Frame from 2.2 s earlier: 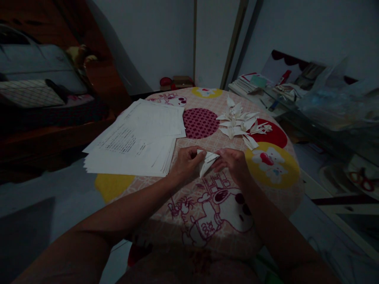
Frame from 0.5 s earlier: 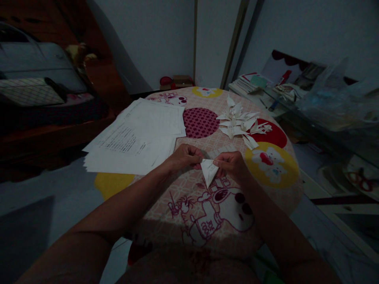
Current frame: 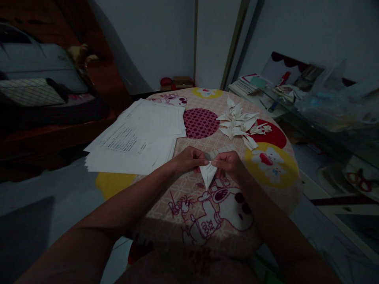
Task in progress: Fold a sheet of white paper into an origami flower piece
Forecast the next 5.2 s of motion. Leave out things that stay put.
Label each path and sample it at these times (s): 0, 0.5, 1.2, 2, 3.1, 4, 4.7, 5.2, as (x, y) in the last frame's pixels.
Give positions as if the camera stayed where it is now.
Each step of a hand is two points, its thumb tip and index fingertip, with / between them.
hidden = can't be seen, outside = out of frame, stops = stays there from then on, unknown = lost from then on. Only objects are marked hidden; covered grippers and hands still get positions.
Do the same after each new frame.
folded white origami paper: (208, 174) (213, 170) (212, 164) (206, 152) (204, 150) (209, 159) (214, 160) (214, 160)
left hand: (211, 163)/(203, 166) (215, 165)/(211, 163) (211, 155)/(208, 161) (203, 150)/(202, 153) (199, 147)/(201, 150) (202, 162)/(206, 145) (208, 165)/(213, 158) (211, 169)/(215, 156)
right hand: (211, 163)/(215, 168) (214, 155)/(219, 165) (213, 155)/(216, 162) (212, 159)/(211, 145) (219, 152)/(212, 149) (217, 160)/(216, 159) (223, 159)/(219, 158) (226, 161)/(221, 160)

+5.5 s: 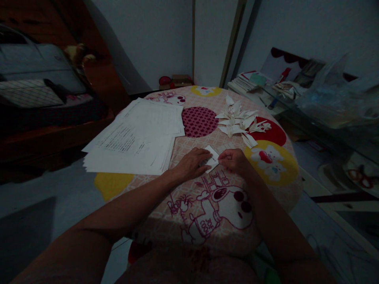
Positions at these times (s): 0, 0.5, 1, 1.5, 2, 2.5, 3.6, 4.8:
left hand: (210, 168)/(213, 157) (218, 167)/(216, 159) (215, 165)/(215, 160) (215, 169)/(216, 160) (213, 167)/(215, 160) (212, 168)/(211, 167) (207, 165)/(207, 164) (198, 158)/(201, 155)
right hand: (219, 162)/(220, 162) (219, 163)/(219, 162) (219, 163)/(219, 162) (219, 163)/(219, 162) (219, 162)/(219, 162) (222, 159)/(218, 157) (220, 160)/(223, 161) (210, 163)/(209, 165)

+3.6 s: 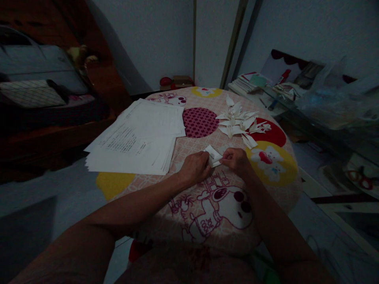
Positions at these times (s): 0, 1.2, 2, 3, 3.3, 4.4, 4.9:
folded white origami paper: (213, 155) (206, 158) (205, 158) (199, 154) (200, 155) (203, 155) (203, 152)
left hand: (207, 165)/(207, 164) (198, 159)/(201, 156) (198, 160)/(201, 155) (197, 160)/(199, 156) (200, 152)/(197, 157) (196, 152)/(193, 156) (197, 151)/(193, 155)
right hand: (220, 161)/(224, 161) (210, 163)/(209, 166) (206, 164)/(205, 164) (202, 163)/(203, 161) (202, 162)/(202, 161) (199, 169)/(202, 169) (198, 165)/(198, 168)

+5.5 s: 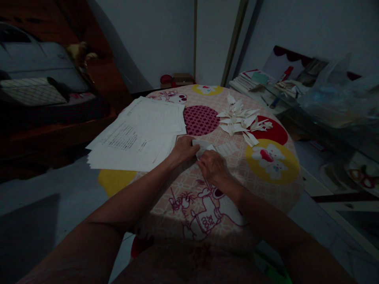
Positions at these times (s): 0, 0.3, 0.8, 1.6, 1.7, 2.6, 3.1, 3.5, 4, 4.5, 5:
folded white origami paper: (204, 149) (204, 152) (205, 152) (204, 152) (203, 152) (204, 157) stops
left hand: (196, 147)/(193, 151) (195, 146)/(195, 149) (195, 146)/(195, 148) (192, 145)/(193, 147) (192, 145)/(193, 147) (192, 152)/(195, 148) (195, 153)/(200, 155) (200, 159)/(201, 160) (196, 156)/(199, 158) (188, 154)/(189, 155) (190, 155)/(187, 156)
right hand: (197, 162)/(200, 167) (207, 156)/(210, 164) (211, 150)/(209, 150) (210, 150)/(206, 149) (211, 150)/(206, 145) (216, 162)/(206, 160) (212, 162)/(211, 162) (213, 162)/(212, 162) (215, 161)/(212, 162) (216, 162)/(213, 163) (219, 161)/(217, 165)

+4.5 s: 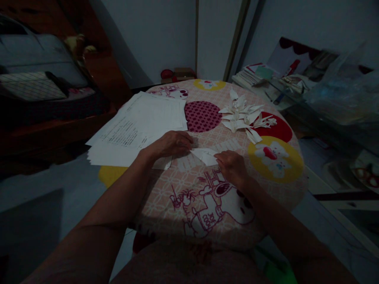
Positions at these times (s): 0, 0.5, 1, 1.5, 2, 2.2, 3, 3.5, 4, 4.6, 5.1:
folded white origami paper: (205, 155) (207, 157) (211, 157) (212, 157) (213, 157) (213, 157) (208, 156) (204, 156) (201, 156) (204, 157) (211, 157)
left hand: (189, 150)/(190, 152) (192, 152)/(189, 153) (207, 158)/(203, 158) (203, 157)/(201, 159) (201, 158)/(197, 159) (200, 158)/(198, 159) (197, 157)/(195, 157) (189, 155)/(188, 155) (182, 152)/(184, 152) (192, 156)/(195, 154) (199, 160)/(205, 153)
right hand: (218, 160)/(215, 160) (220, 158)/(219, 162) (220, 159)/(219, 161) (227, 159)/(225, 160) (228, 159)/(229, 160) (232, 158)/(233, 159) (219, 158)/(216, 158) (216, 161)/(207, 158) (213, 164)/(205, 160) (214, 164)/(204, 161) (223, 154)/(215, 152)

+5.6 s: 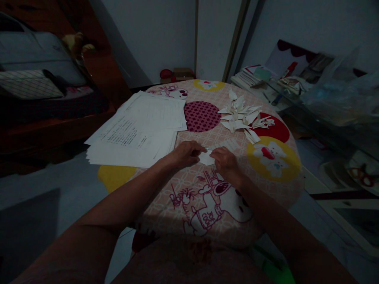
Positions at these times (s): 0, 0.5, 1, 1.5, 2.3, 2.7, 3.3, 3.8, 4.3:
left hand: (198, 159)/(206, 152) (201, 158)/(203, 158) (193, 155)/(191, 159) (194, 157)/(193, 154) (200, 166)/(202, 151) (201, 164)/(201, 152) (201, 152)/(200, 154) (196, 156)/(195, 155) (195, 157)/(194, 158)
right hand: (215, 158)/(208, 161) (211, 162)/(203, 157) (213, 163)/(204, 161) (210, 167)/(202, 165) (211, 165)/(206, 162) (213, 163)/(209, 162) (220, 153)/(217, 151) (219, 160)/(217, 156) (220, 160)/(217, 157)

